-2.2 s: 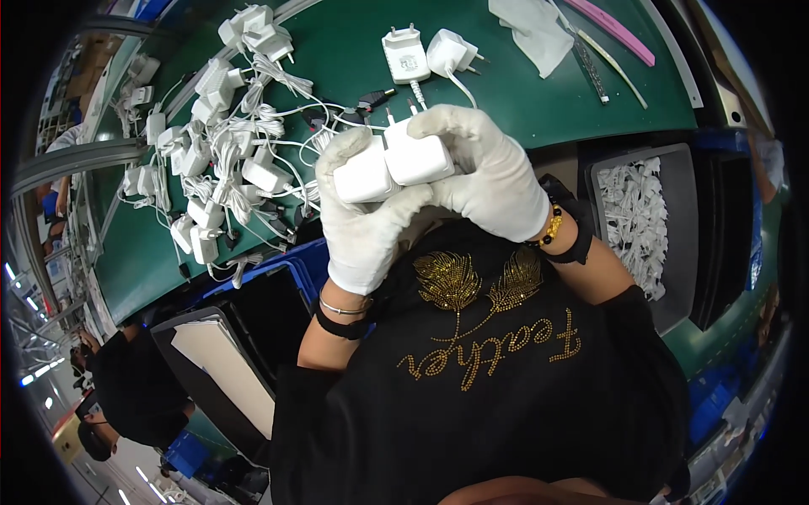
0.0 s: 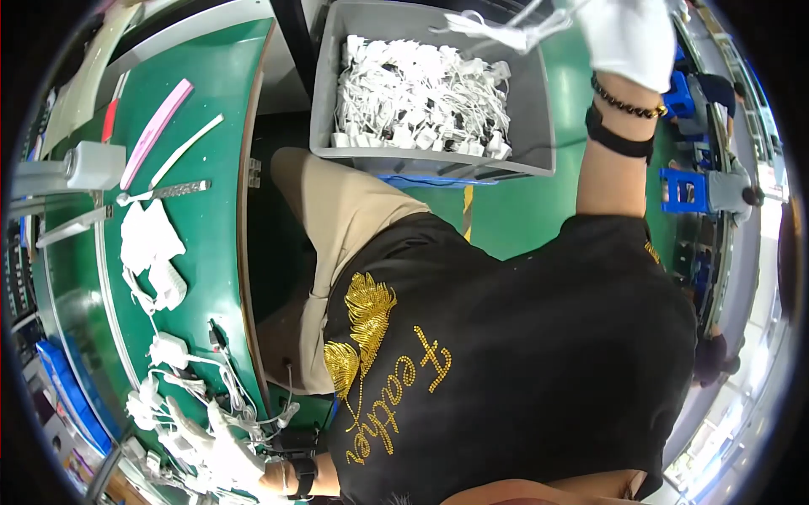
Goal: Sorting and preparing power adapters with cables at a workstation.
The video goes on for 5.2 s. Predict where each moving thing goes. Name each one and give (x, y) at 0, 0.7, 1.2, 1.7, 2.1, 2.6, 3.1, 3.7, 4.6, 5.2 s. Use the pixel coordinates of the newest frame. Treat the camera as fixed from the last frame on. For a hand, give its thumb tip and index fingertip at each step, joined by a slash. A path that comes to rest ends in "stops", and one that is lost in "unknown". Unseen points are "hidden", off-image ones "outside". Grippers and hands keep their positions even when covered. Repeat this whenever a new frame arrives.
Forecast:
white power adapter with cable: (168, 350) (168, 350) (168, 350) (168, 350) (155, 335) (167, 372) (205, 373) (213, 372) (200, 348) (191, 330)
white power adapter with cable: (167, 284) (167, 284) (169, 307) (172, 309) (174, 311) (178, 315) (211, 317) (223, 322) (194, 363) (170, 296)
left hand: (187, 449)/(166, 404) (150, 391)/(133, 392) (177, 334)/(160, 346) (178, 370)/(155, 379) (158, 344)/(140, 350) (174, 388)/(144, 377) (199, 399)/(174, 380) (234, 377)/(191, 390) (191, 420)/(173, 386) (158, 385)/(147, 373)

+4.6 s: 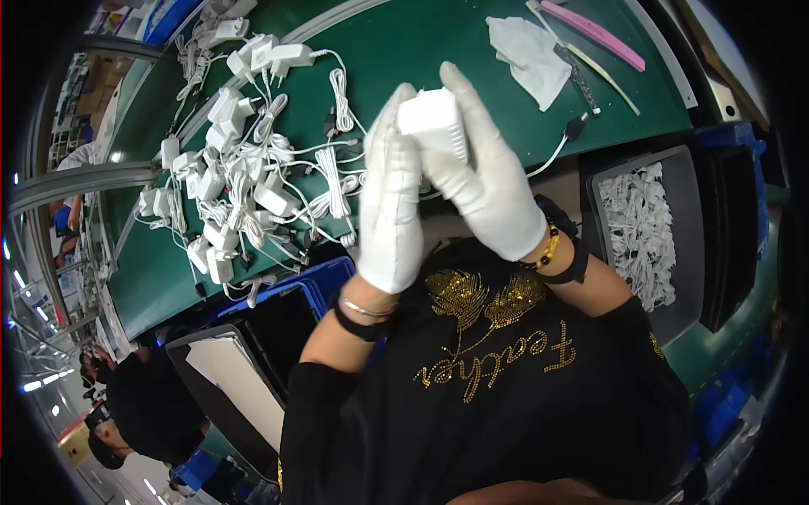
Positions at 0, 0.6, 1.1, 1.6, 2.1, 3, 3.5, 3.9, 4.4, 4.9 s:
white power adapter with cable: (473, 129) (505, 118) hidden hidden hidden hidden hidden hidden hidden hidden
white power adapter with cable: (431, 122) (524, 88) hidden hidden hidden hidden hidden hidden hidden hidden
white power adapter with cable: hidden hidden hidden hidden (388, 153) (350, 154) (376, 150) (400, 160) (371, 139) (487, 53)
white power adapter with cable: (291, 57) (291, 57) (291, 57) (291, 57) (291, 57) (383, 11) (441, 132) (458, 137) (419, 126) (520, 33)
left hand: (396, 137)/(393, 95) (310, 67)/(320, 49) (206, 59)/(204, 27) (367, 165)/(437, 141) (391, 167)/(389, 128) (393, 180)/(328, 121) (417, 170)/(357, 118) (439, 182)/(382, 125) (310, 129)/(370, 98) (301, 6)/outside
right hand: (425, 149)/(447, 73) (546, 70)/(474, 75) unknown

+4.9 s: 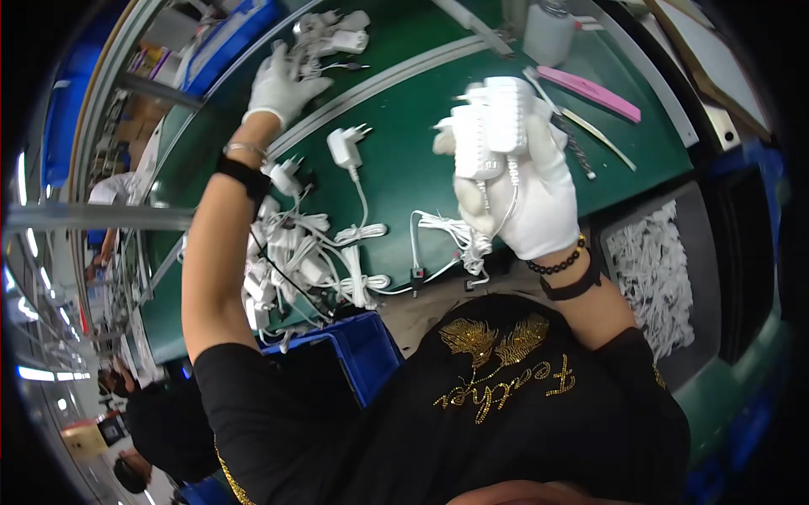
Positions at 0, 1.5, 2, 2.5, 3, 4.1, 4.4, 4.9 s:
white power adapter with cable: (474, 140) (479, 201) (471, 228) (485, 221) (498, 246) hidden hidden hidden
white power adapter with cable: (506, 114) (502, 171) (492, 203) (513, 192) (524, 205) hidden hidden hidden
white power adapter with cable: (344, 148) (344, 148) (344, 148) (344, 148) (344, 148) (344, 148) (344, 148) (466, 176)
bunch of white power adapters: (326, 38) (386, 132) stops
left hand: (327, 80)/(291, 44) (366, 219)/(348, 161) (452, 185)/(455, 166) (413, 228)/(416, 197) (424, 192)/(434, 166) (456, 239)/(459, 229) (350, 172)/(345, 152) (351, 71)/(350, 59)
right hand: (543, 112)/(458, 107) (540, 157)/(457, 157) (523, 200)/(459, 209) (550, 183)/(476, 185) (570, 197)/(499, 200) (668, 213)/(676, 214) (687, 207)/(692, 208) (468, 189)/(445, 163)

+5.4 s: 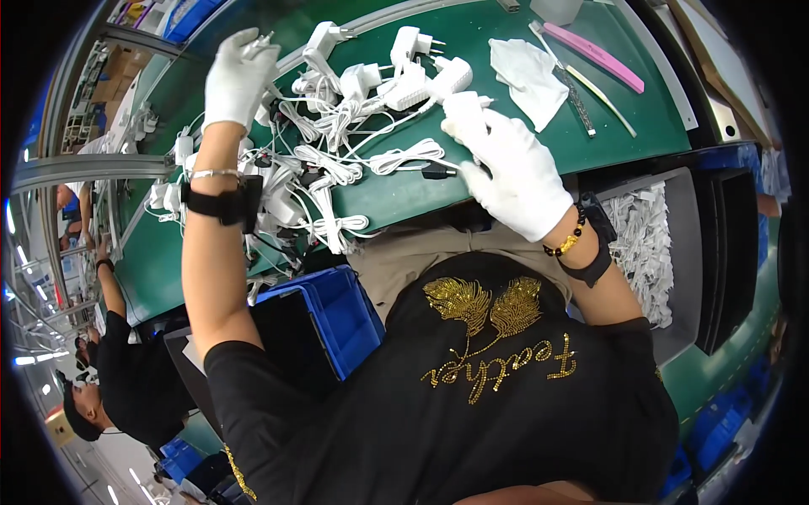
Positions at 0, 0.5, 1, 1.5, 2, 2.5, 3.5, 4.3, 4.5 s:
white power adapter with cable: (465, 114) (486, 103) (454, 99) (489, 104) (570, 169) (639, 287) (469, 127) (473, 170) (488, 172)
white power adapter with cable: (451, 78) (451, 78) (451, 78) (451, 78) (451, 78) (440, 99) (416, 143) (421, 175) (417, 168)
bunch of white power adapters: (354, 78) (376, 74) (333, 56) (308, 81) (340, 89) stops
left hand: (280, 40)/(260, 31) (421, 46)/(406, 40) (169, 23)/(182, 3) (194, 52)/(194, 41) (294, 48)/(271, 26) (484, 100)/(474, 57) (437, 161)/(406, 114) (452, 201)/(399, 151) (450, 201)/(391, 140)
right hand: (473, 143)/(450, 121) (486, 133)/(501, 108) (463, 117)/(459, 72) (498, 130)/(500, 66) (519, 156)/(509, 86) (608, 179)/(605, 89) (469, 141)/(453, 120) (467, 199)/(471, 139) (473, 201)/(483, 131)

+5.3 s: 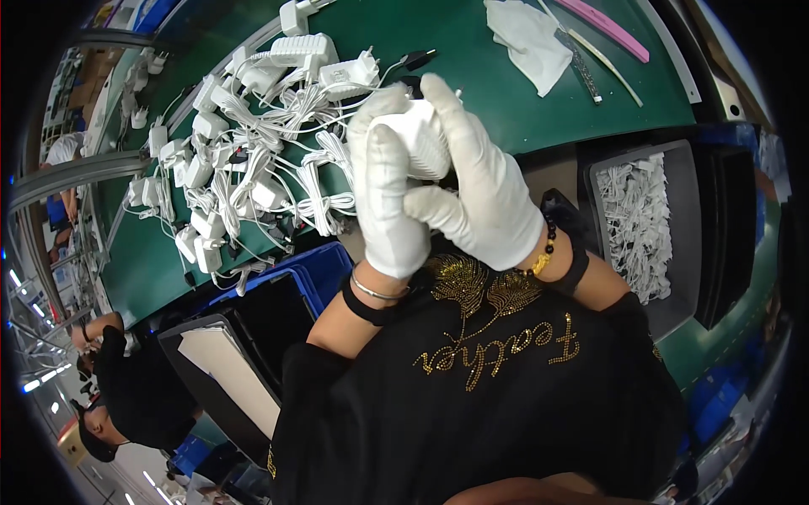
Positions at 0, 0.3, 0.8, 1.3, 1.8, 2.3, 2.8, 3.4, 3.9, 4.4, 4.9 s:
white power adapter with cable: (422, 136) (541, 72) (590, 66) (661, 101) (683, 191) (623, 152) (603, 146) (598, 147) (586, 141) (586, 131) (561, 136)
white power adapter with cable: (476, 99) (502, 86) (589, 92) (656, 117) (670, 208) (609, 184) (588, 180) (568, 179) (566, 180) (582, 171) (555, 176)
left hand: (380, 134)/(395, 95) (474, 153)/(436, 89) (329, 140)/(334, 108) (527, 246)/(536, 194) (572, 157)/(581, 138) (593, 128)/(580, 157) (590, 134)/(572, 155) (538, 110)/(541, 134) (550, 129)/(554, 157) (513, 121)/(517, 128) (546, 145)/(544, 140)
right hand: (414, 170)/(435, 82) (590, 71)/(489, 37) (578, 60)/(516, 23) (672, 96)/(620, 45) (706, 200)/(671, 139) (649, 146)/(583, 98) (619, 141)/(563, 115) (645, 150)/(562, 97) (622, 133)/(539, 96) (609, 128)/(545, 104) (580, 145)/(526, 135)

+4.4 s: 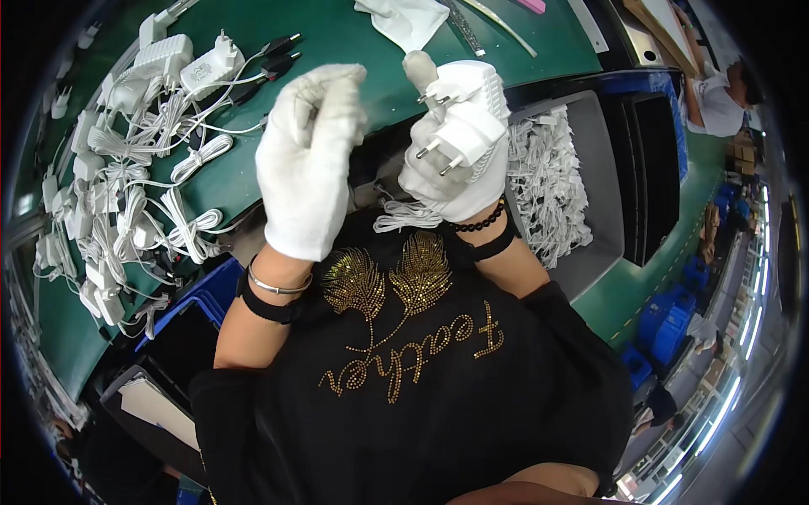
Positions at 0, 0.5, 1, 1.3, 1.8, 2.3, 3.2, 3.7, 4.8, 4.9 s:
white power adapter with cable: (470, 88) (446, 100) (438, 99) (439, 98) (713, 265) hidden hidden hidden hidden hidden
white power adapter with cable: (468, 133) (441, 144) (445, 141) (428, 143) (694, 240) hidden hidden hidden hidden hidden
white power adapter with cable: hidden hidden hidden hidden hidden hidden hidden (45, 255) (262, 156) (269, 164)
white power adapter with cable: hidden hidden hidden hidden hidden hidden hidden hidden (360, 98) (341, 117)
left hand: (370, 89)/(378, 96) (418, 111)/(416, 105) (398, 73)/(412, 82) (385, 99)/(385, 93) (344, 73)/(353, 93) (330, 120)/(335, 116) unknown
right hand: (500, 83)/(416, 65) (468, 107)/(405, 105) (453, 92)/(399, 117) (447, 102)/(408, 116) (721, 291)/(722, 232) (592, 168)/(584, 164) (320, 33)/outside (138, 106)/(124, 80) (338, 155)/(352, 53) (333, 171)/(341, 68)

